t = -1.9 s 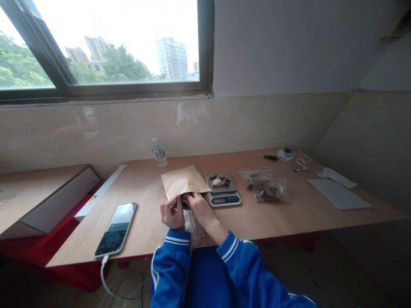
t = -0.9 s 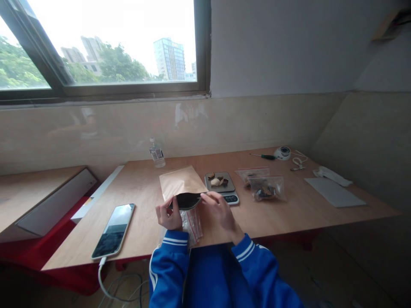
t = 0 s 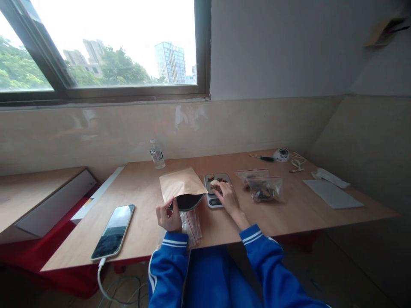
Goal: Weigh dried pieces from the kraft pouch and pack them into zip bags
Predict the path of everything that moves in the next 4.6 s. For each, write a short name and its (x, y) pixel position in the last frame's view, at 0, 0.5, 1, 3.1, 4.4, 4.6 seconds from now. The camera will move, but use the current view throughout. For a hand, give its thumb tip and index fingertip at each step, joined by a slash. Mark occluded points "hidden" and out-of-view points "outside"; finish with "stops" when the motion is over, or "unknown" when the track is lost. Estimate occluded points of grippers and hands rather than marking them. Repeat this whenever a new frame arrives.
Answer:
kraft paper pouch with red label: (182, 187) (182, 187) (183, 187) (182, 187) (173, 169) (173, 169)
left hand: (174, 199)/(172, 198) (174, 199)/(172, 198) (175, 199)/(172, 199) (173, 200)/(171, 202) (189, 217)/(187, 224) (189, 215)/(187, 222)
right hand: (214, 190)/(213, 184) (226, 197)/(225, 192) (229, 187)/(228, 189) (177, 201)/(175, 201) (206, 221)/(197, 224) (206, 219)/(196, 218)

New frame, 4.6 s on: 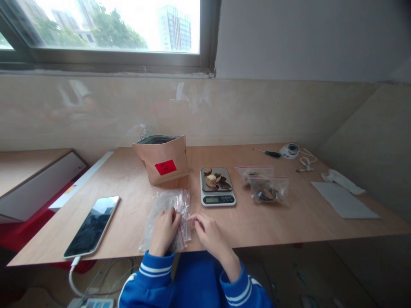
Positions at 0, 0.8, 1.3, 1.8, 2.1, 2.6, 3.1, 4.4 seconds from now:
clear zip bag with red seal: (174, 218) (193, 196) (205, 192) (194, 189) stops
dark brown dried piece: (225, 186) (225, 186) (225, 186) (225, 186) (197, 182) (197, 193) (196, 192) (196, 197)
tan dried peel piece: (211, 183) (211, 183) (211, 183) (211, 183) (211, 183) (211, 184) (202, 176) (189, 190)
pale cream dried piece: (212, 177) (212, 177) (212, 177) (212, 177) (212, 177) (212, 177) hidden (202, 170)
left hand: (178, 213)/(176, 221) (191, 199)/(195, 205) (186, 198)/(189, 204) (185, 185)/(186, 191) (183, 186)/(187, 188) (181, 186)/(185, 189) stops
right hand: (196, 221)/(186, 220) (202, 209)/(202, 211) (228, 192)/(227, 195) (228, 185)/(228, 187) (201, 184)/(201, 183) (214, 186)/(214, 183) (208, 179)/(208, 178) (198, 174)/(201, 171)

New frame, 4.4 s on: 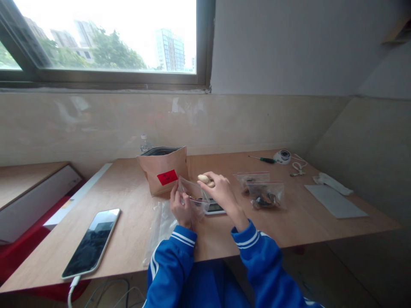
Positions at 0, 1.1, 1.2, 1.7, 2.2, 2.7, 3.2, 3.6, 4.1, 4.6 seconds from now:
clear zip bag with red seal: (193, 198) (189, 200) (190, 200) (191, 200) (191, 200) (188, 200) (194, 193) (214, 204) (222, 208) (223, 209)
dark brown dried piece: (198, 205) (194, 211) (194, 211) (195, 212) (196, 212) (194, 213) hidden hidden hidden hidden
pale cream dried piece: (204, 179) (185, 194) (186, 194) (187, 197) (187, 197) (196, 200) (205, 202) (212, 205) (221, 208) (223, 209)
left hand: (183, 195)/(187, 197) (178, 195)/(184, 196) (178, 195)/(184, 196) (179, 195)/(184, 199) (179, 195)/(185, 199) (175, 196)/(181, 195) (176, 195)/(178, 190) (198, 194)/(200, 196) (205, 197)/(204, 197) (204, 197)/(203, 199)
right hand: (200, 183)/(203, 179) (187, 180)/(186, 182) (188, 183)/(186, 183) (203, 178)/(199, 174) (204, 172)/(202, 170) (195, 186)/(194, 180) (208, 188)/(204, 189) (230, 195)/(223, 195) (240, 198)/(237, 199) (246, 198)/(239, 199)

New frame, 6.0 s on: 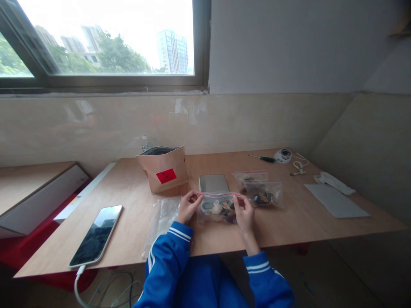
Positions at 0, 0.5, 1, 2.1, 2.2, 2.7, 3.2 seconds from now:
left hand: (203, 196)/(202, 196) (205, 198)/(204, 197) (205, 197)/(203, 198) (207, 198)/(207, 198) (207, 198)/(207, 198) (209, 201)/(209, 201) (208, 200)/(209, 201)
right hand: (235, 198)/(234, 197) (234, 198)/(233, 197) (232, 199)/(231, 198) (226, 198)/(226, 190) (220, 197)/(219, 186) (217, 199)/(214, 206) (212, 200)/(214, 204)

